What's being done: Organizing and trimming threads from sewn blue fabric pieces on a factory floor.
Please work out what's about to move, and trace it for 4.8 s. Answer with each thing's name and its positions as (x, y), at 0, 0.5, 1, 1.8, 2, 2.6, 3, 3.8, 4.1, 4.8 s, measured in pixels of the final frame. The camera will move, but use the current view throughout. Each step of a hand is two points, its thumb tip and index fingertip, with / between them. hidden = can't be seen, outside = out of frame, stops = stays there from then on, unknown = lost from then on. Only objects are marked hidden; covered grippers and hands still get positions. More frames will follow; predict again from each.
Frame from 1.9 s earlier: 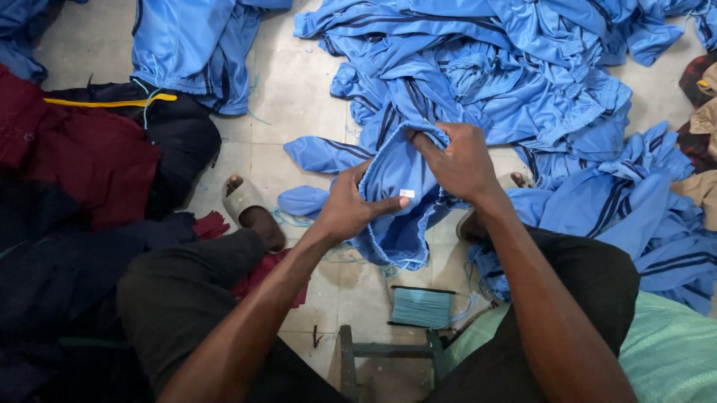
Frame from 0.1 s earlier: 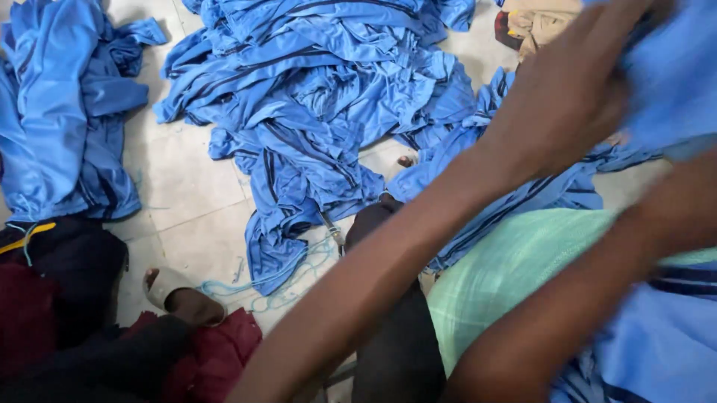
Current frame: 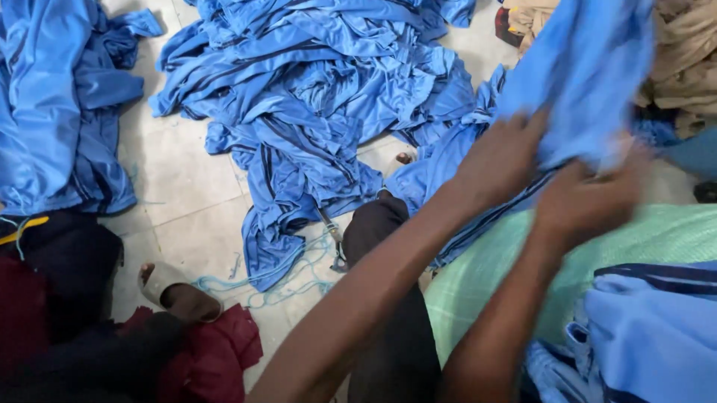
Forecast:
light blue drawstring: (252, 281) (281, 277) (310, 273) (305, 268) (303, 266) (302, 169) (271, 159) (277, 178) (233, 176) (296, 176)
metal threading needle: hidden (414, 113) (308, 247) hidden hidden (249, 158) (269, 123) hidden hidden (230, 124)
left hand: (526, 155)/(546, 129) (300, 151)/(299, 141) (170, 195)/(173, 193) (124, 188)/(122, 194) (177, 211)/(177, 198) (183, 177)/(182, 184) (99, 146)/(113, 154) (132, 144)/(150, 139) (87, 160)/(94, 171) (201, 196)/(201, 188)
right hand: (589, 174)/(614, 148) (417, 125)/(406, 130) (305, 260)/(308, 261) (249, 291)/(251, 290) (227, 264)/(245, 263) (245, 178)/(258, 177) (263, 146)/(279, 148) (181, 227)/(188, 206) (194, 182)/(205, 187) (214, 154)/(213, 149)

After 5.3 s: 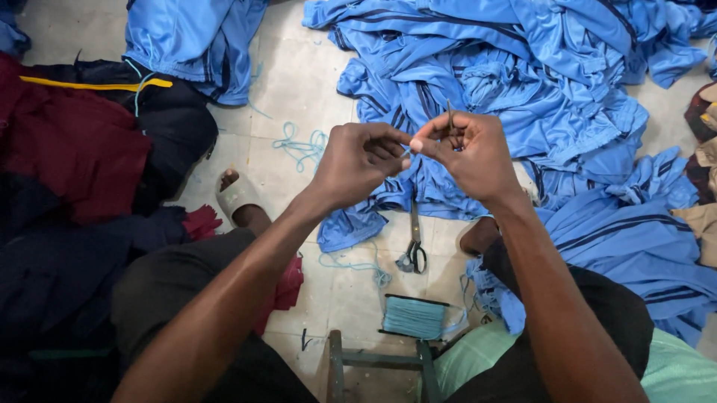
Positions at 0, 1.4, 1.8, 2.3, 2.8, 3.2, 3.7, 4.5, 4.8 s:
blue track pants with navy stripes: (367, 204) (367, 204) (367, 204) (367, 204) (367, 204) (367, 204) (390, 179) (424, 180) (558, 267)
light blue drawstring: (305, 148) (288, 142) (286, 142) (289, 141) (359, 106) (393, 161) (370, 147) (366, 160) (429, 220)
metal threading needle: (450, 118) (406, 120) (405, 122) (401, 131) (440, 120) (476, 144) (364, 306) (447, 174) (479, 124)
left hand: (409, 163)/(412, 141) (403, 119)/(399, 108) (402, 120)/(398, 109) (401, 128)/(397, 111) (345, 83)/(338, 75) (368, 169)/(362, 162) (384, 213)/(383, 197) (401, 180)/(394, 167) (427, 150)/(456, 108)
right hand: (410, 143)/(420, 137) (412, 130)/(419, 121) (411, 130)/(416, 126) (407, 138)/(414, 134) (446, 124)/(447, 125) (481, 113)/(468, 139) (385, 324)/(417, 325) (477, 186)/(468, 171) (467, 157)/(468, 121)

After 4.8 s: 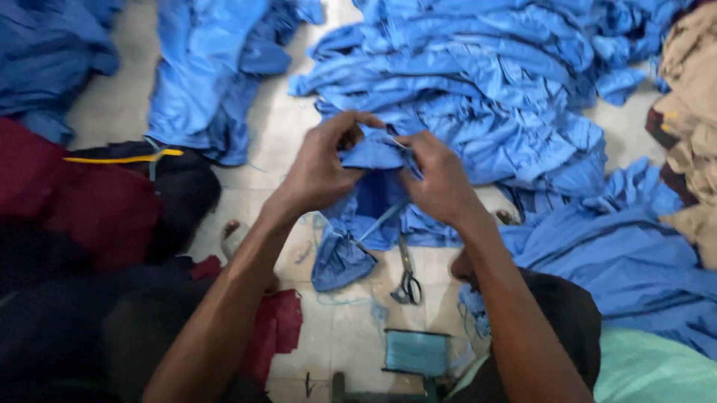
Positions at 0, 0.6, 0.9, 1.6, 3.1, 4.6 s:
blue track pants with navy stripes: (364, 201) (344, 244) (310, 237) (326, 247) (335, 256) (368, 317)
light blue drawstring: (375, 227) (400, 254) (272, 253) hidden (362, 252) (289, 268)
metal threading needle: (401, 146) hidden hidden hidden (347, 223) hidden
left hand: (361, 169)/(374, 134) (335, 217)/(332, 201) (280, 141)/(280, 127) (327, 215)/(335, 177) (331, 209)/(341, 190) (351, 278)/(353, 278)
right hand: (398, 172)/(393, 144) (411, 187)/(418, 217) (408, 188)/(416, 218) (386, 207)/(382, 198) (360, 230)/(358, 219) (394, 260)/(392, 264)

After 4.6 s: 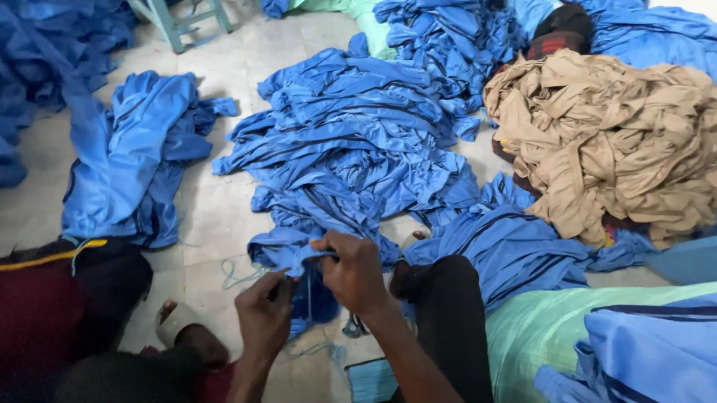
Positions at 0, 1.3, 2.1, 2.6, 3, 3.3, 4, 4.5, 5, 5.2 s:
blue track pants with navy stripes: (303, 274) (292, 317) (297, 322) (302, 318) (297, 313) (283, 316) (308, 327) (306, 314) (310, 317) (324, 318)
light blue drawstring: (237, 274) (230, 302) (220, 313) (192, 319) (215, 317) (216, 321) (217, 333) (227, 324) (225, 313) (227, 317)
left hand: (291, 280)/(293, 279) (266, 342)/(274, 322) (288, 321)/(290, 318) (271, 294)/(279, 279) (303, 327)/(307, 306) (235, 294)/(251, 277) (310, 329)/(313, 329) (322, 323)/(318, 319) (295, 306)/(307, 289) (307, 307)/(307, 297)
right hand: (318, 244)/(317, 247) (302, 358)/(307, 348) (313, 316)/(320, 311) (337, 270)/(332, 267) (321, 305)/(320, 304) (318, 330)/(336, 319) (322, 283)/(340, 272) (327, 290)/(339, 290) (331, 310)/(333, 292) (355, 274)/(348, 268)

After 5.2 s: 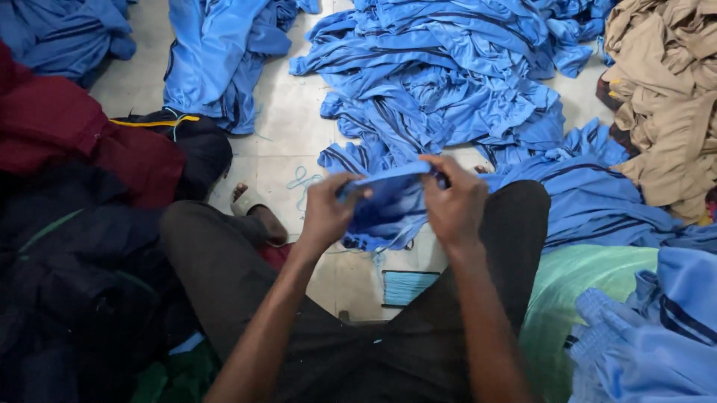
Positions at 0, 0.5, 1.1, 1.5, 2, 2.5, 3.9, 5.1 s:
blue track pants with navy stripes: (383, 204) (371, 205) (355, 195) (391, 205) (369, 206) (380, 207) (378, 208) (349, 202)
left hand: (369, 194)/(370, 185) (371, 209)/(375, 203) (343, 151)/(361, 142) (376, 194)/(378, 191) (374, 203)/(374, 194) (370, 188)/(371, 179) (369, 212)/(375, 208) (303, 159)/(311, 137)
right hand: (420, 170)/(415, 161) (388, 196)/(388, 186) (346, 230)/(386, 188) (406, 164)/(430, 154) (383, 200)/(394, 197) (405, 179)/(414, 170) (389, 173)/(394, 173) (361, 267)/(380, 225)

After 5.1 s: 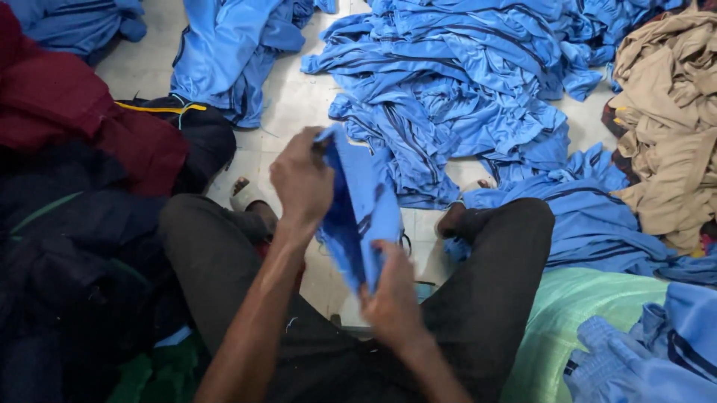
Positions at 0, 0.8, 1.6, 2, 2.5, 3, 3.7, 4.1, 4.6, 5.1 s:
blue track pants with navy stripes: (361, 207) (384, 214) (387, 214) (373, 208) (369, 220) (387, 218) (385, 211) (391, 228) (365, 228) (381, 234)
light blue drawstring: hidden (311, 195) (311, 205) (316, 205) (313, 208) (311, 211) (309, 217) (312, 217) (305, 219) (298, 220)
left hand: (318, 159)/(329, 137) (389, 216)/(397, 209) (407, 250)/(415, 242) (381, 244)/(392, 219) (343, 195)/(361, 172) (387, 214)/(394, 207) (406, 242)/(411, 241) (380, 232)/(380, 235) (329, 198)/(334, 189) (384, 220)/(388, 191)
right hand: (366, 273)/(389, 233) (398, 206)/(417, 206) (432, 175)/(436, 208) (399, 199)/(409, 234) (390, 253)/(417, 216) (406, 201)/(406, 188) (441, 162)/(450, 205) (408, 198)/(416, 201) (403, 251)/(404, 237) (405, 216)/(416, 199)

